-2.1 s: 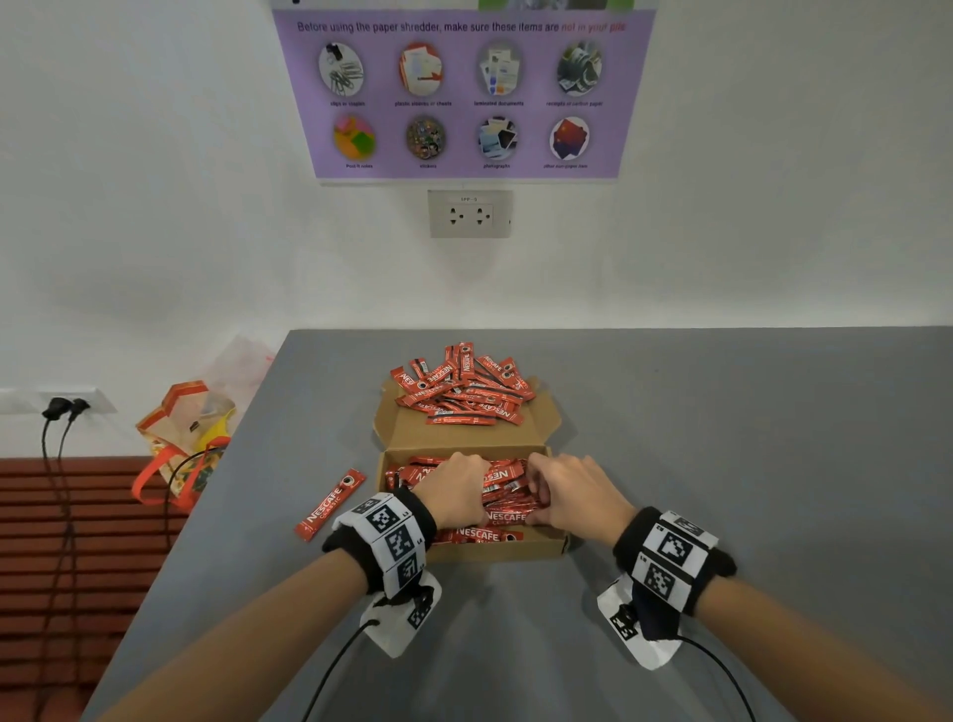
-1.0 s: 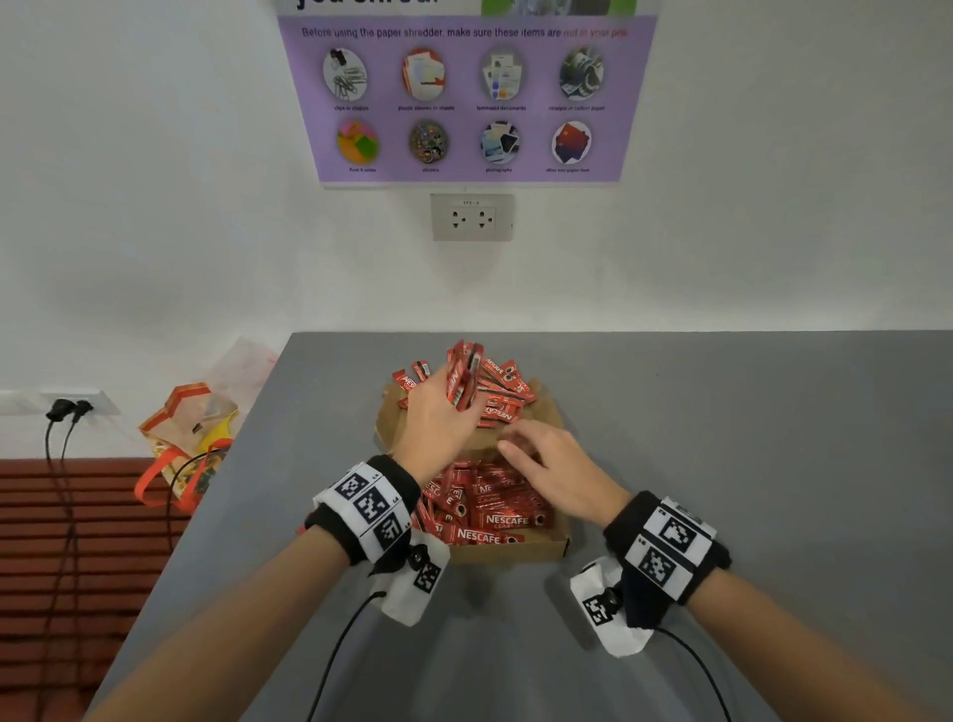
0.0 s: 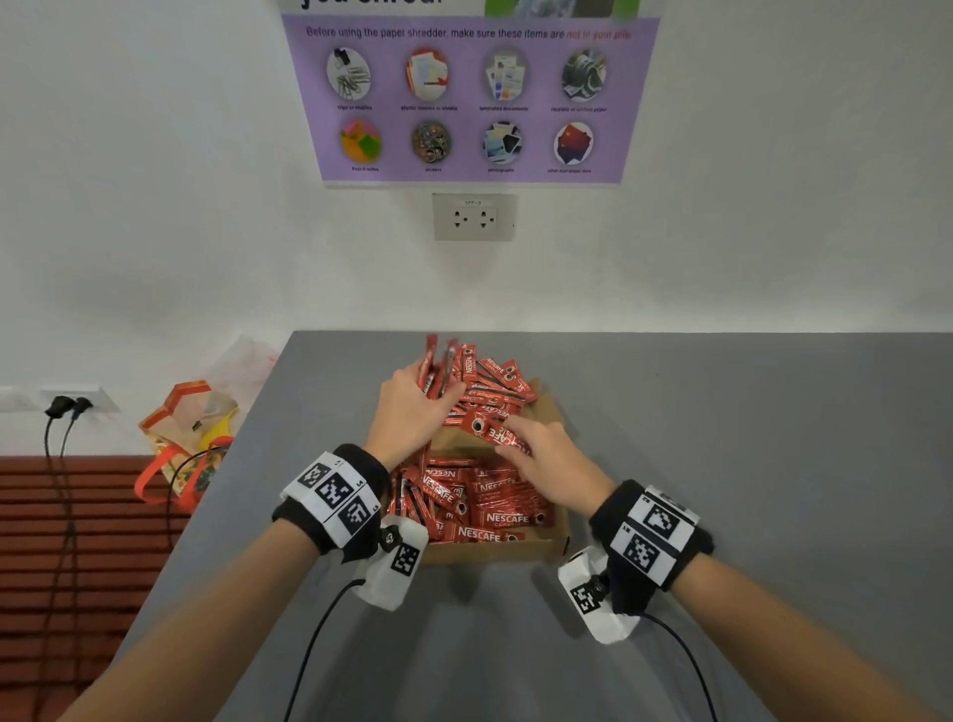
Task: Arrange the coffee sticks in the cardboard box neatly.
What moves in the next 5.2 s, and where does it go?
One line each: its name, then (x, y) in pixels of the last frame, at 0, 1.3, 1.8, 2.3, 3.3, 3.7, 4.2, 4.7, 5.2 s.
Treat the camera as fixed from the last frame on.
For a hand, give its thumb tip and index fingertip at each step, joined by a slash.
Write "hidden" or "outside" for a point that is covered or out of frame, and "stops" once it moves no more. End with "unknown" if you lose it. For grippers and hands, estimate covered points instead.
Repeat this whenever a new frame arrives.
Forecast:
bunch of red coffee sticks: (435, 372) (470, 416) (459, 411) (483, 473) (489, 479) (480, 450) (438, 382) (416, 384) (449, 416)
red Nescafe coffee stick: (494, 433) (518, 413) (504, 424) (507, 506) (510, 522) stops
red Nescafe coffee stick: hidden hidden hidden hidden hidden hidden (469, 439) (492, 450) (488, 463)
left hand: (467, 375)/(458, 386) (506, 435)/(501, 420) (488, 418)/(490, 412) (497, 502)/(486, 495) (491, 529)/(486, 496) (486, 476)/(481, 469) (469, 373)/(469, 392) (447, 379)/(443, 386) (484, 443)/(474, 435)
right hand: (492, 442)/(486, 431) (494, 424)/(502, 409) (504, 417)/(506, 416) (523, 502)/(521, 503) (518, 523)/(531, 515) (512, 484)/(529, 475) (455, 453)/(464, 450) (487, 466)/(496, 476) (493, 472)/(489, 474)

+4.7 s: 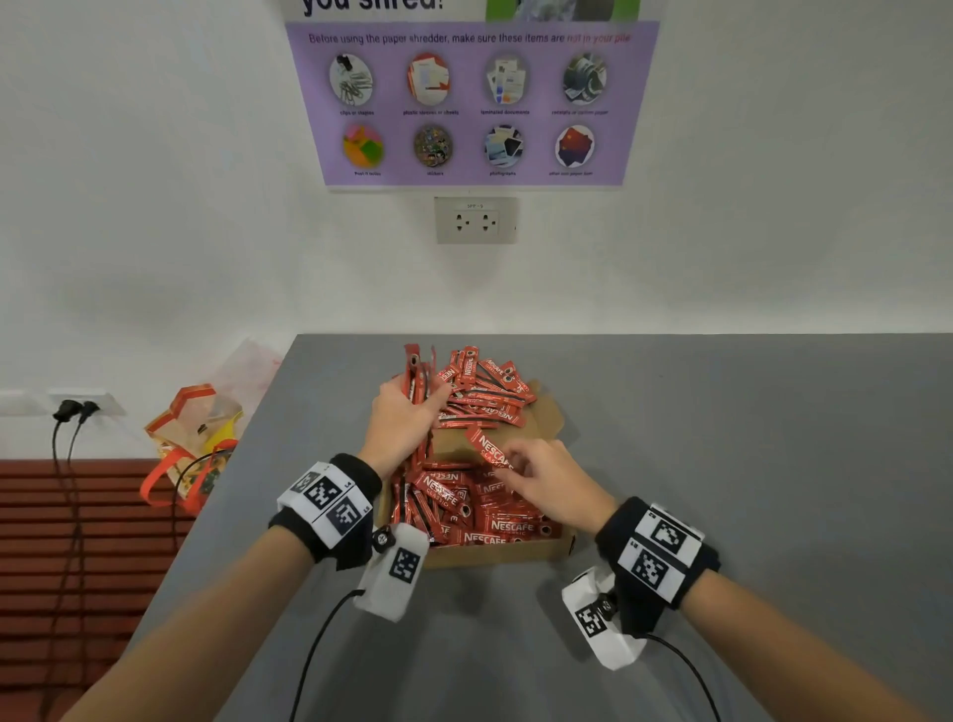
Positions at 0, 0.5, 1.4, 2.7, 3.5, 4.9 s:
bunch of red coffee sticks: (418, 387) (451, 419) (455, 437) (495, 484) (495, 502) (463, 433)
red Nescafe coffee stick: (494, 453) (490, 466) (500, 473) (510, 527) stops
left hand: (449, 381)/(446, 389) (486, 446)/(477, 438) (481, 464)/(471, 443) (498, 529)/(495, 491) (493, 546)/(488, 529) (478, 457)/(483, 438)
right hand: (490, 468)/(499, 478) (496, 475)/(492, 477) (509, 482)/(509, 478) (529, 506)/(532, 516) (534, 518)/(533, 525) (520, 534)/(532, 529)

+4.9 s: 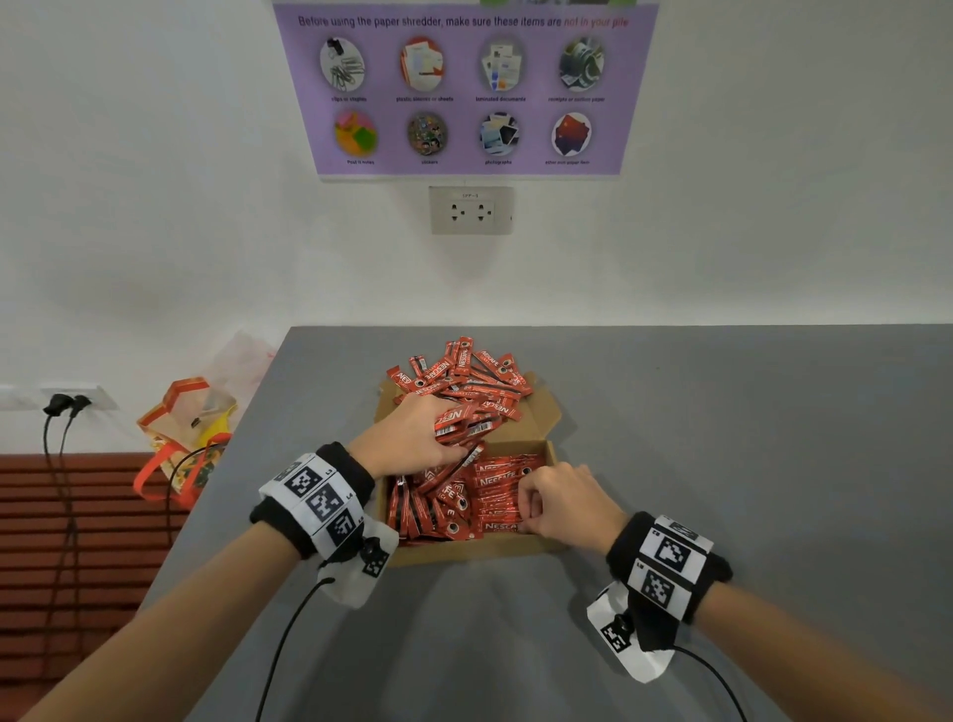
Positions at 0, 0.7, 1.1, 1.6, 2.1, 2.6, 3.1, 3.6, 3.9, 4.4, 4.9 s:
bunch of red coffee sticks: (459, 426) (464, 393) (441, 392) (433, 388) (460, 403) (474, 453) (495, 479) (496, 478) (482, 453) (471, 429) (464, 420)
red Nescafe coffee stick: hidden (498, 421) (500, 421) (496, 432) (502, 458) (506, 482) (510, 527) stops
left hand: (473, 449)/(479, 431) (492, 402)/(487, 389) (473, 400)/(466, 393) (469, 408)/(457, 395) (493, 422)/(487, 407) (492, 491)/(489, 469) (504, 537)/(497, 493) (501, 542)/(500, 487) (501, 484)/(494, 467) (507, 454)/(491, 447) (499, 442)/(491, 428)
right hand: (516, 526)/(528, 521) (478, 428)/(473, 422) (487, 431)/(480, 423) (497, 448)/(492, 418) (502, 453)/(505, 438) (518, 477)/(522, 470) (535, 525)/(536, 519) (526, 524)/(538, 517) (514, 491)/(520, 465) (508, 455)/(515, 450) (535, 446)/(536, 450)

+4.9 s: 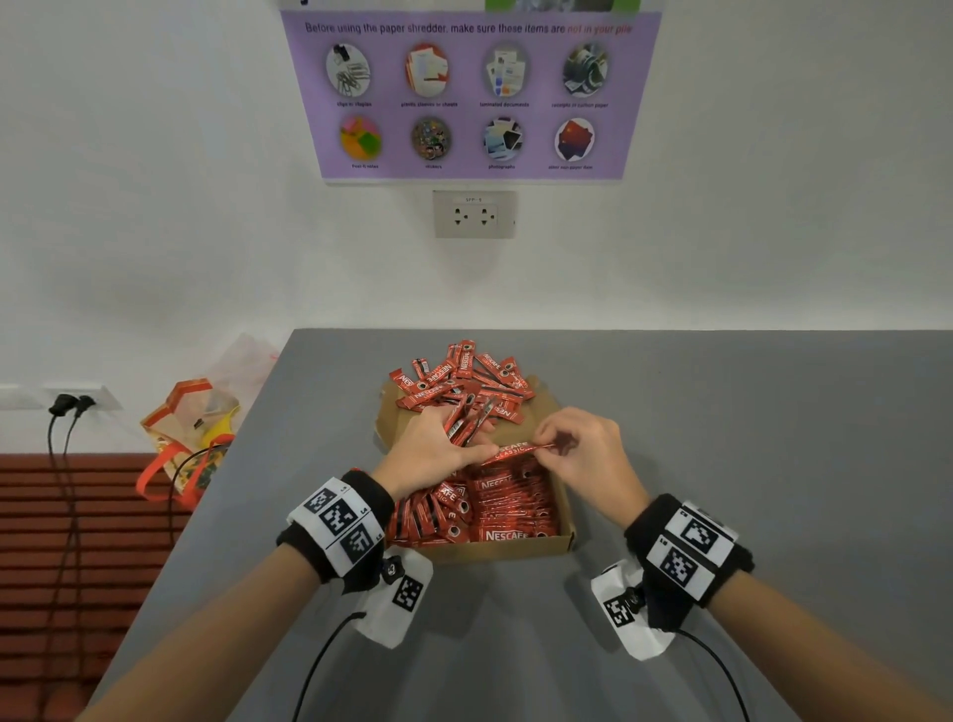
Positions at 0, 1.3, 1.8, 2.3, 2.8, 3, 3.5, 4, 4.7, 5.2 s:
bunch of red coffee sticks: (466, 423) (466, 418) (459, 420) (489, 484) (495, 493) (484, 469) (484, 454) (477, 447) (469, 407) (449, 411)
red Nescafe coffee stick: (511, 451) (510, 444) (504, 457) (508, 526) (508, 531) hidden hidden hidden hidden hidden
red Nescafe coffee stick: hidden hidden hidden hidden hidden hidden (493, 444) (492, 436) (498, 432) (501, 466)
left hand: (500, 445)/(493, 431) (497, 446)/(486, 426) (489, 444)/(480, 436) (494, 538)/(492, 505) (497, 543)/(498, 508) (499, 502)/(490, 489) (496, 472)/(505, 428) (494, 463)/(496, 442) (504, 426)/(496, 418) (485, 429)/(482, 421)
right hand: (537, 449)/(537, 453) (528, 432)/(524, 430) (516, 463)/(514, 453) (530, 524)/(527, 523) (518, 530)/(528, 512) (525, 467)/(524, 466) (501, 447)/(487, 424) (524, 427)/(508, 418) (521, 427)/(500, 389) (507, 481)/(507, 480)

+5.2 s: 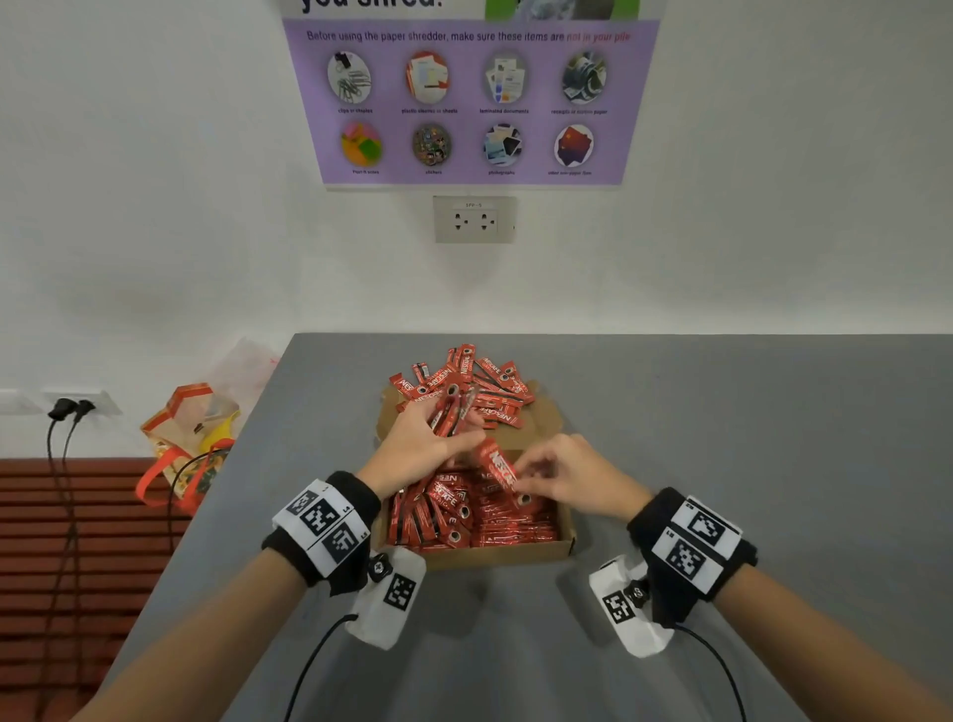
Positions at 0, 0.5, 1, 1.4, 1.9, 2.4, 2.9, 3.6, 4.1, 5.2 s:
bunch of red coffee sticks: (450, 415) (482, 475) (487, 492) (489, 492) (360, 439) (356, 468) (407, 399) (459, 470) (482, 517) (488, 518)
red Nescafe coffee stick: (341, 500) (341, 500) (341, 500) (341, 500) (341, 500) (339, 515) (428, 480) (497, 482) (520, 461) (497, 477)
red Nescafe coffee stick: (502, 470) (510, 530) (509, 535) (510, 536) hidden hidden hidden hidden hidden hidden
left hand: (486, 434)/(482, 426) (500, 511)/(487, 501) (499, 536)/(484, 516) (503, 535)/(491, 509) (365, 462)/(358, 456) (353, 492)/(345, 490) (437, 419)/(421, 424) (470, 469)/(465, 465) (488, 518)/(502, 472) (490, 516)/(502, 481)
right hand: (508, 486)/(507, 485) (533, 520)/(525, 523) (531, 526)/(525, 534) (533, 533)/(526, 540) (524, 536)/(522, 536) (518, 536)/(519, 537) (497, 473)/(482, 466) (511, 478)/(509, 478) (533, 465)/(527, 456) (515, 471)/(505, 467)

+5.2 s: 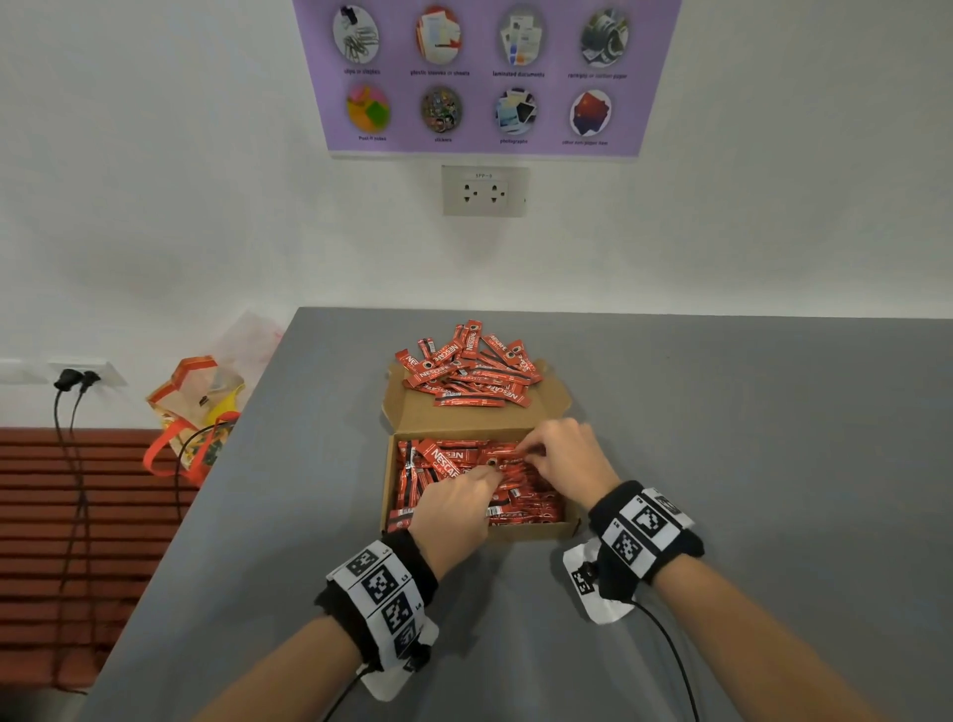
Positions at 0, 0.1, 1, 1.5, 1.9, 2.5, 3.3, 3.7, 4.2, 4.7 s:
bunch of red coffee sticks: (494, 494) (495, 494) (491, 491) (493, 491) (460, 369) (453, 374) (468, 412) (478, 420) (475, 426) (501, 470)
red Nescafe coffee stick: hidden hidden hidden hidden hidden (497, 418) (502, 420) (507, 414) (520, 409) (510, 429)
left hand: (496, 492)/(508, 458) (494, 490)/(508, 459) (491, 492)/(508, 452) (494, 492)/(509, 449) (480, 372)/(476, 373) (484, 363)/(474, 364) (504, 426)/(492, 429) (506, 428)/(501, 420) (478, 436)/(476, 432) (490, 475)/(504, 439)
right hand: (522, 448)/(511, 445) (528, 445)/(513, 445) (533, 452)/(523, 452) (534, 457)/(522, 453) (493, 448)/(483, 447) (487, 438)/(484, 446) (539, 410)/(527, 387) (518, 408)/(529, 361) (551, 419)/(548, 415) (534, 427)/(533, 425)

